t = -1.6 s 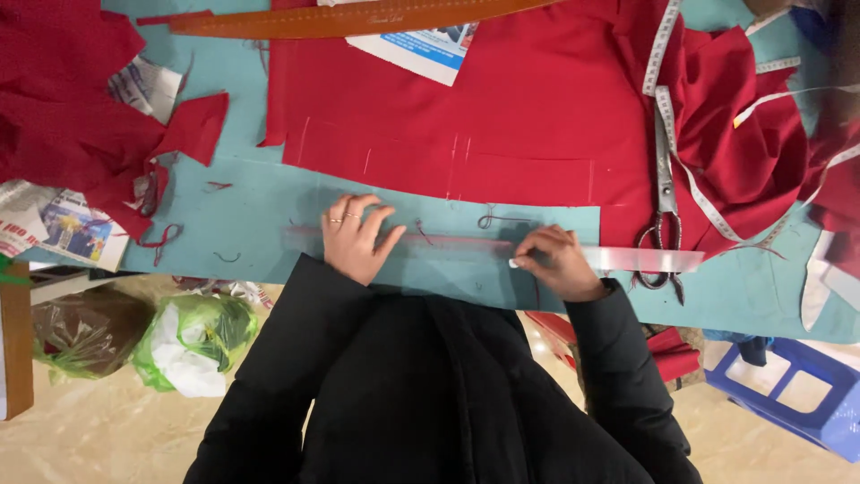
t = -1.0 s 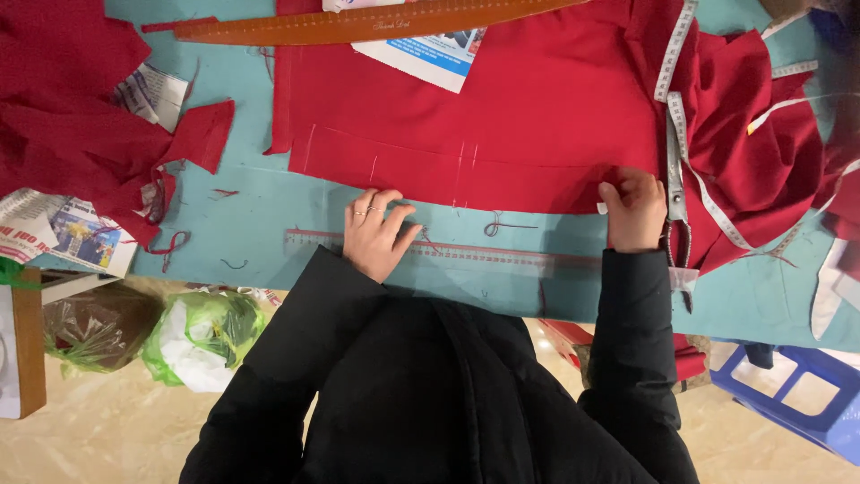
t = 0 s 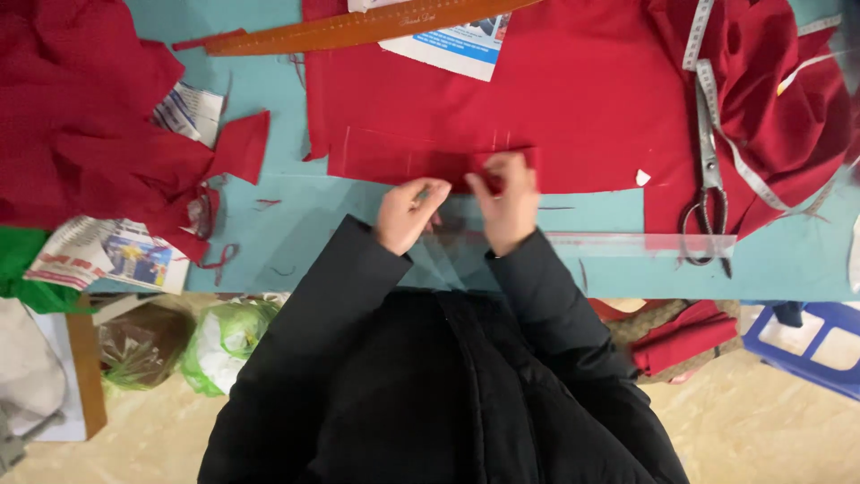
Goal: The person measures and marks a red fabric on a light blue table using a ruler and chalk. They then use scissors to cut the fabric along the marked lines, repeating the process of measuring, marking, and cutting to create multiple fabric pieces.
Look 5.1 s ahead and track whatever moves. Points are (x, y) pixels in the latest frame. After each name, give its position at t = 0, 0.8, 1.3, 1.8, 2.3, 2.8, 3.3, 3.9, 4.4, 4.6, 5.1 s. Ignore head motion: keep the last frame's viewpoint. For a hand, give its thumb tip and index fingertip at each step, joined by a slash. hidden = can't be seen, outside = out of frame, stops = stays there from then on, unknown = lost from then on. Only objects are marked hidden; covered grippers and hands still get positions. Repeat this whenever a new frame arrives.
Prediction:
long red fabric strip with chalk marks: (484, 169) (478, 172) (470, 168) (459, 166) (463, 168) (456, 169) (456, 168) (475, 175) (485, 165) stops
left hand: (448, 191)/(448, 190) (397, 171)/(381, 164) (373, 167)/(358, 164) (356, 164)/(344, 165) (344, 163)/(332, 164) (340, 166)/(329, 167) (337, 162)/(326, 165) (470, 195)/(468, 182) (445, 187)/(440, 171) (446, 194)/(443, 171) (449, 197)/(441, 174)
right hand: (469, 174)/(489, 167) (491, 217)/(508, 204) (479, 205)/(495, 177) (477, 200)/(490, 174) (474, 203)/(485, 177) (472, 200)/(482, 176) (473, 202)/(485, 174) (534, 196)/(552, 181) (629, 170)/(652, 154) (637, 170)/(661, 152) (633, 163)/(651, 140)

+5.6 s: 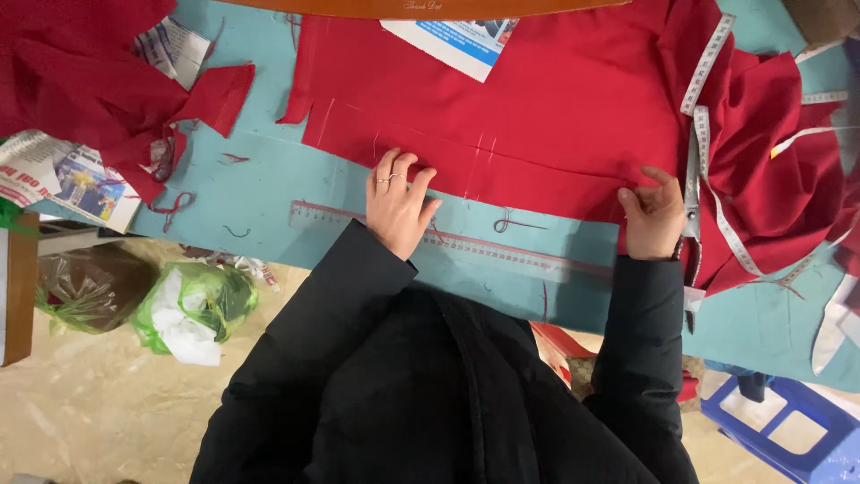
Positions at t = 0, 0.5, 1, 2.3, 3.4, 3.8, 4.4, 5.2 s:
clear plastic straight ruler: (496, 253) (496, 253) (496, 253) (493, 261) (468, 270) (477, 260) (497, 269) (462, 279)
left hand: (436, 201)/(431, 174) (440, 201)/(436, 175) (438, 196)/(428, 173) (426, 261)/(424, 238) (421, 270)/(427, 240) (422, 260)/(429, 234) (451, 221)/(450, 202) (425, 152)/(418, 141)
right hand: (624, 191)/(643, 170) (621, 188)/(643, 168) (624, 188)/(644, 167) (604, 220)/(623, 223) (634, 225)/(639, 235) (575, 258)/(587, 257) (500, 294)/(512, 289) (460, 287)/(471, 285)

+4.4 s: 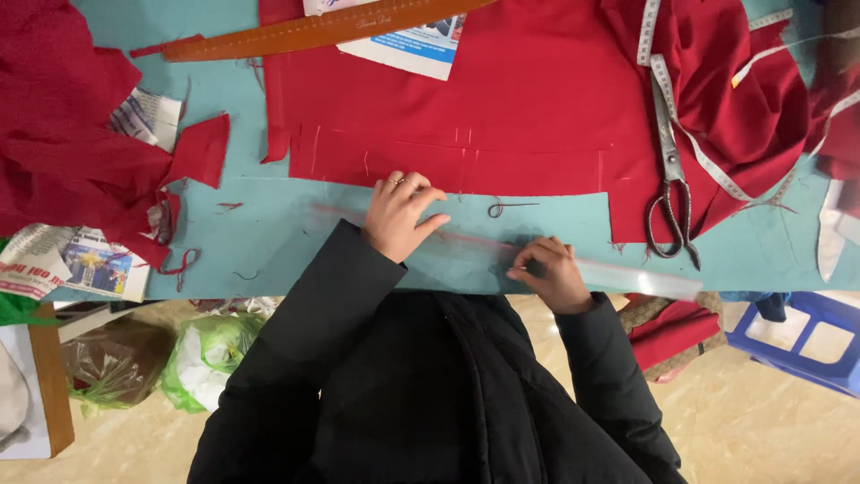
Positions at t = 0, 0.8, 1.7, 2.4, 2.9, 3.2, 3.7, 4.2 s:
clear plastic straight ruler: (500, 253) (469, 270) (456, 307) (449, 295) (449, 290) stops
white tailor's chalk: hidden hidden hidden hidden (488, 191) (491, 165) (539, 183) (479, 150)
long red fabric strip with chalk marks: (454, 169) (456, 170) (320, 65) (259, 72) stops
left hand: (446, 218)/(441, 200) (406, 158)/(397, 149) (205, 6)/(211, 15) (449, 217)/(454, 155) (448, 220)/(455, 155) (452, 223)/(453, 155) stops
right hand: (508, 276)/(518, 269) (469, 278)/(479, 273) (456, 331)/(459, 338) (437, 327)/(444, 333) (486, 191)/(492, 192) (488, 164)/(495, 161) (542, 188)/(543, 176) (479, 151)/(490, 140)

